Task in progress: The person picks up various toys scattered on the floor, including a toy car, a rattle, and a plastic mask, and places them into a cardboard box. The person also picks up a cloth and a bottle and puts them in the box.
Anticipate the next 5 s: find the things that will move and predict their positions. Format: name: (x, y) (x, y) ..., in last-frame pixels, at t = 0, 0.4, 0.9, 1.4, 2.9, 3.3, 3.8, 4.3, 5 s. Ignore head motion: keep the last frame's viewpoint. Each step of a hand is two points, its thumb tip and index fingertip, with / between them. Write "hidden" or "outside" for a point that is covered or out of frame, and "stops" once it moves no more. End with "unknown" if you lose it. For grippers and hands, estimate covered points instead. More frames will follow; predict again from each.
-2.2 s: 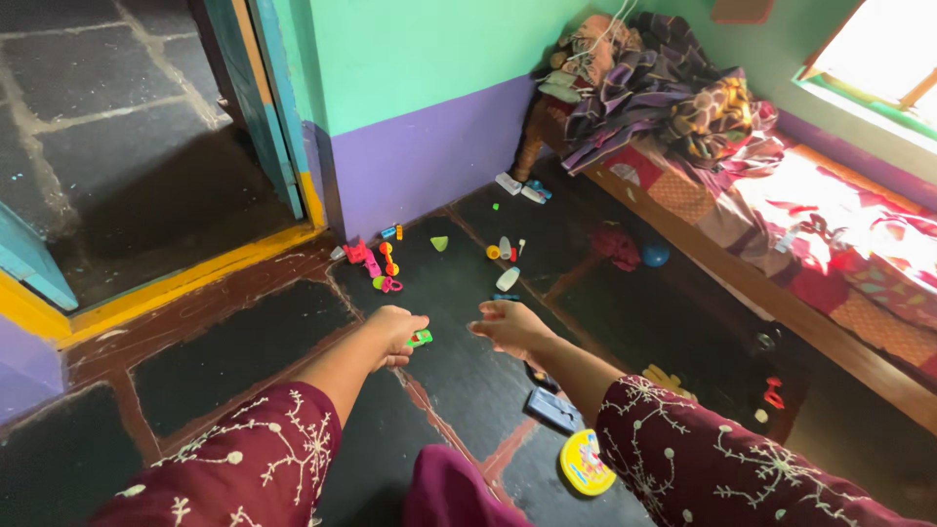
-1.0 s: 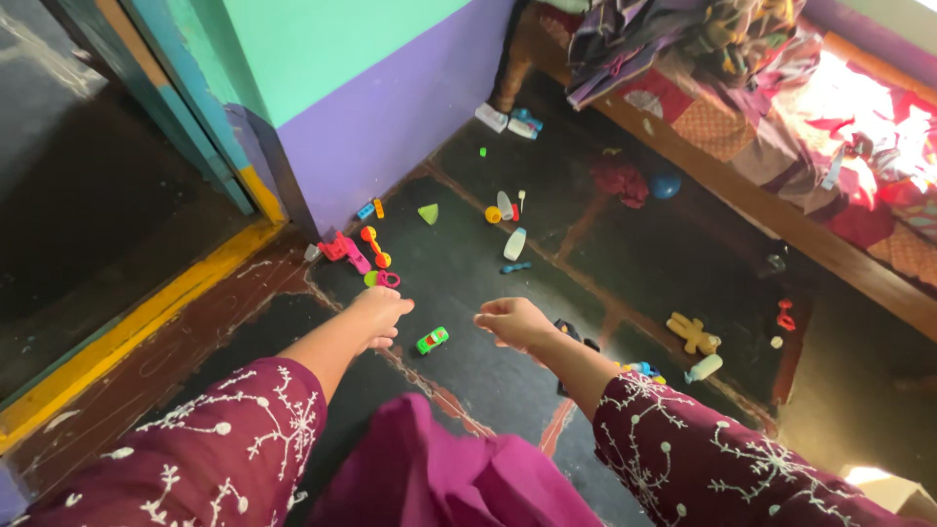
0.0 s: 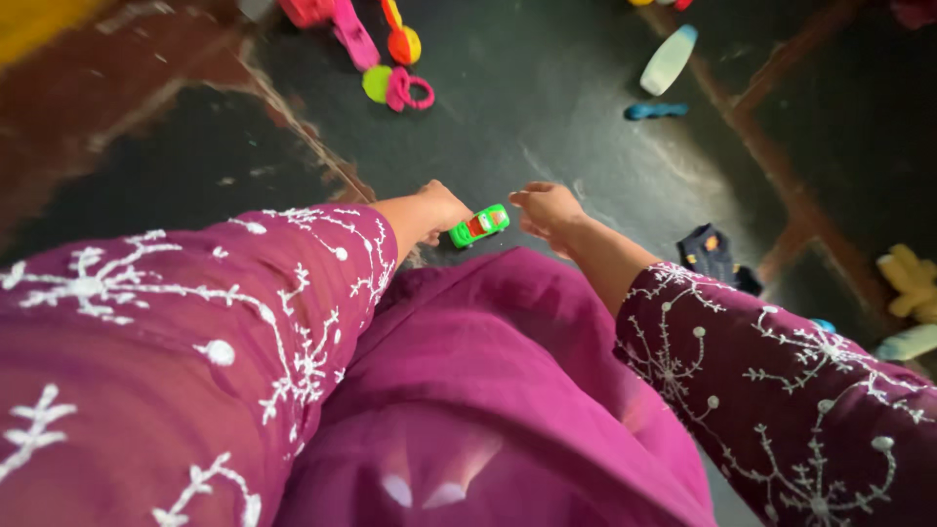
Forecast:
green toy car: (480, 225) (465, 237) (485, 201) (707, 205) hidden hidden outside outside outside
left hand: (475, 217)/(453, 218) (477, 239)/(446, 227) (475, 235)/(457, 195) (708, 182)/(639, 127) unknown
right hand: (512, 195)/(523, 187) (471, 224)/(488, 212) (486, 200)/(516, 190) (821, 221)/(769, 182) unknown

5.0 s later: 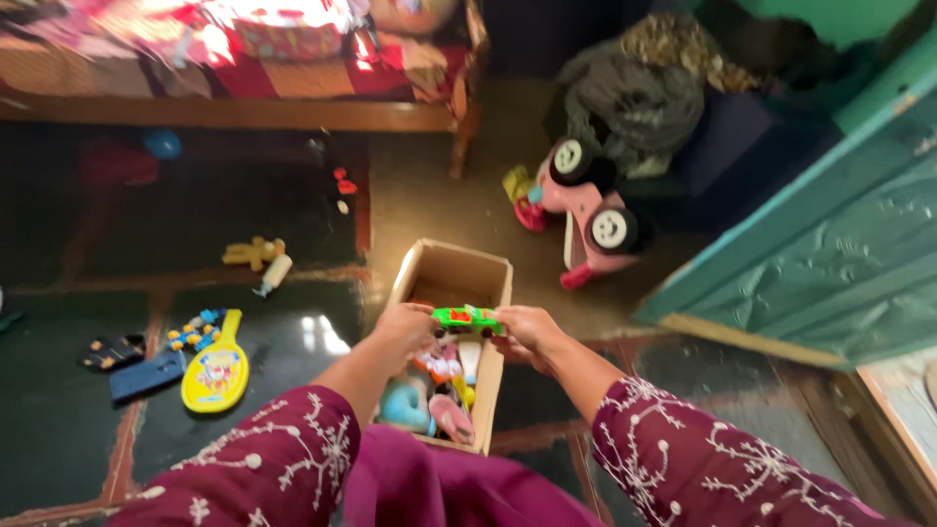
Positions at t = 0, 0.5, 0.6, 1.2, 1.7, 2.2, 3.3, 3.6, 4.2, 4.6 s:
green toy car: (466, 319) (460, 341) (456, 343) (439, 333) (439, 352) (439, 381) (385, 352) stops
open cardboard box: (447, 346) (447, 346) (447, 346) (447, 346) (447, 346) (447, 346) (421, 340) (382, 343) (331, 317) (331, 317)
left hand: (437, 321)/(435, 311) (437, 329)/(433, 331) (437, 327)/(435, 332) (421, 316)/(419, 322) (422, 342)/(421, 345) (424, 376)/(423, 378) (393, 414)/(393, 420) (366, 391)/(369, 392) (349, 362)/(342, 363) (286, 401)/(284, 427)
right hand: (491, 321)/(489, 322) (482, 343)/(481, 334) (474, 344)/(473, 336) (454, 339)/(455, 319) (447, 353)/(445, 341) (445, 380)/(443, 371) (468, 362)/(464, 355) (433, 340)/(428, 327) (365, 348)/(359, 344) (318, 386)/(310, 362)

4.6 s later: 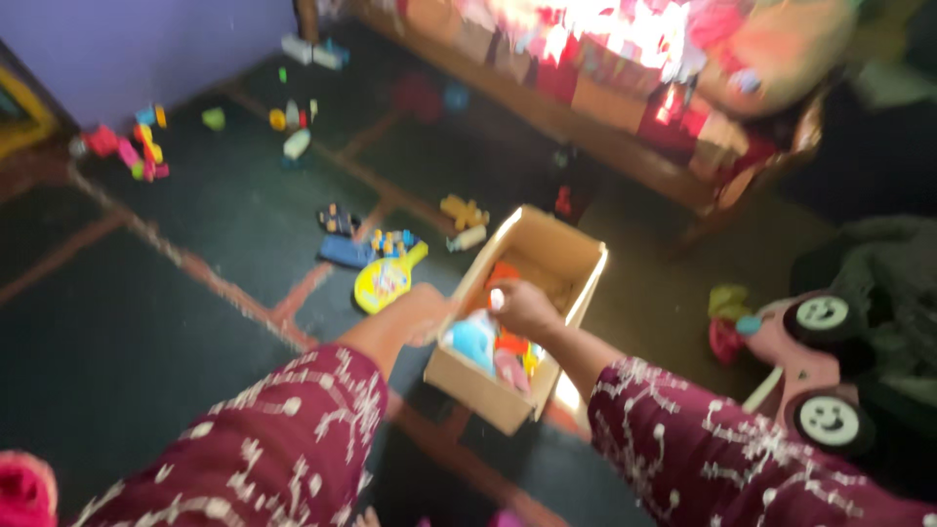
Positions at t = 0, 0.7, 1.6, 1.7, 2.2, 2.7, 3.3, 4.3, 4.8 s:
yellow toy racket: (384, 283) (384, 283) (384, 283) (384, 283) (384, 283) (384, 283) (384, 283) (384, 283) (405, 292)
left hand: (459, 302)/(439, 325) (400, 238)/(389, 246) (376, 152)/(360, 173) (375, 156)/(360, 173) (354, 159)/(342, 173) (330, 174)/(326, 171) (366, 194)/(353, 180) (379, 256)/(366, 244) (401, 294)/(380, 287)
right hand: (490, 311)/(493, 287) (427, 248)/(433, 216) (425, 152)/(418, 143) (425, 148)/(418, 145) (418, 179)/(422, 166) (397, 191)/(397, 177) (416, 213)/(421, 190) (424, 252)/(430, 246) (416, 275)/(426, 287)

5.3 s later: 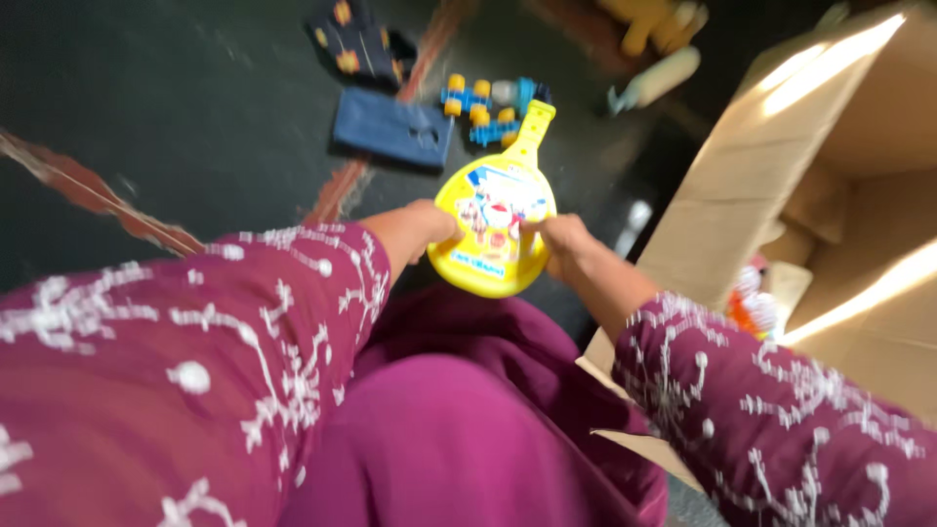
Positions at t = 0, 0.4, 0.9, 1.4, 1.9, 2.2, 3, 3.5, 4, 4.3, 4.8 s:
yellow toy racket: (493, 224) (569, 208) outside outside outside outside (885, 405) (828, 333) (847, 422) stops
left hand: (462, 235)/(449, 226) (514, 225)/(497, 190) outside outside outside outside (929, 440)/(889, 418) (918, 465)/(858, 428) outside outside unknown
right hand: (520, 217)/(521, 219) (610, 239)/(613, 228) outside outside outside outside (859, 410)/(831, 407) (805, 403)/(796, 386) outside outside unknown

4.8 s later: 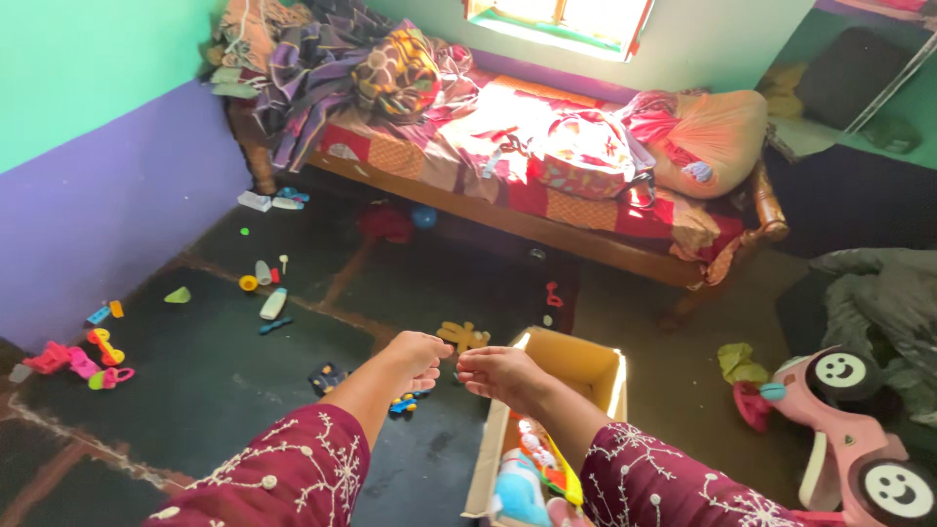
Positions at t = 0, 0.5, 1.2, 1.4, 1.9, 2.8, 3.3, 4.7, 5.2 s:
blue phone case: (357, 414) (357, 414) (357, 414) (357, 414) (357, 414) (370, 428) (361, 407) (555, 439) (566, 443)
left hand: (449, 348)/(445, 346) (358, 353)/(357, 350) (300, 349)/(299, 352) (306, 345)/(305, 351) (329, 374)/(328, 375) (364, 419)/(350, 427) (340, 405)/(337, 405) (543, 422)/(540, 422) (553, 428)/(544, 427)
right hand: (468, 358)/(462, 358) (393, 367)/(391, 362) (385, 344)/(381, 342) (398, 350)/(394, 350) (398, 372)/(396, 373) (387, 419)/(391, 428) (383, 405)/(389, 402) (572, 447)/(572, 454) (579, 438)/(583, 446)

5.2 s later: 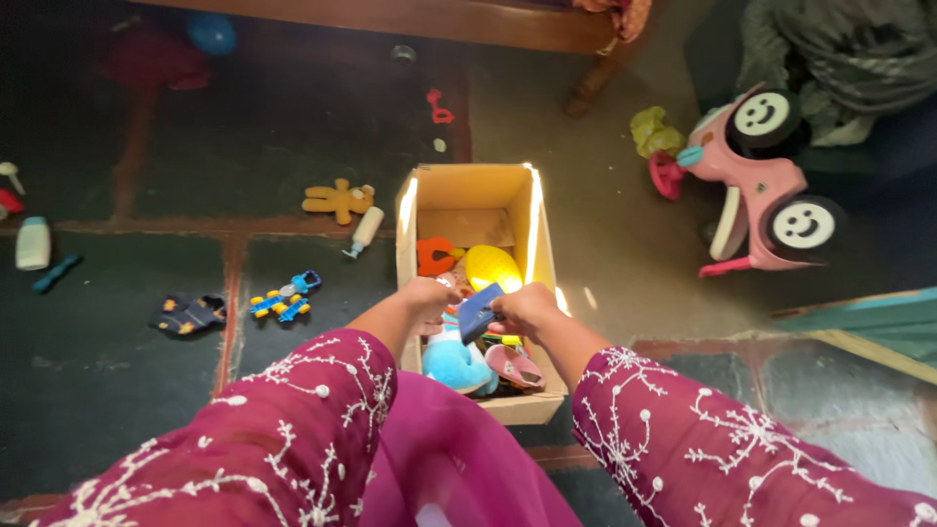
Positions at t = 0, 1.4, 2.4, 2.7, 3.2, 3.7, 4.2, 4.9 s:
blue phone case: (479, 312) (400, 339) hidden hidden hidden hidden hidden hidden
blue toy block with yellow wheels: (266, 303) (266, 303) (266, 303) (266, 303) (266, 303) (266, 303) (266, 303) (287, 298)
left hand: (460, 298)/(450, 297) (387, 271)/(385, 279) outside outside outside (27, 235)/(86, 271) (221, 269)/(220, 280) (281, 300)/(279, 302)
right hand: (492, 304)/(499, 309) (422, 286)/(416, 276) (23, 324)/(76, 316) outside (122, 271)/(145, 292) (205, 181)/(235, 220) (259, 250)/(258, 253) (291, 301)/(291, 302)

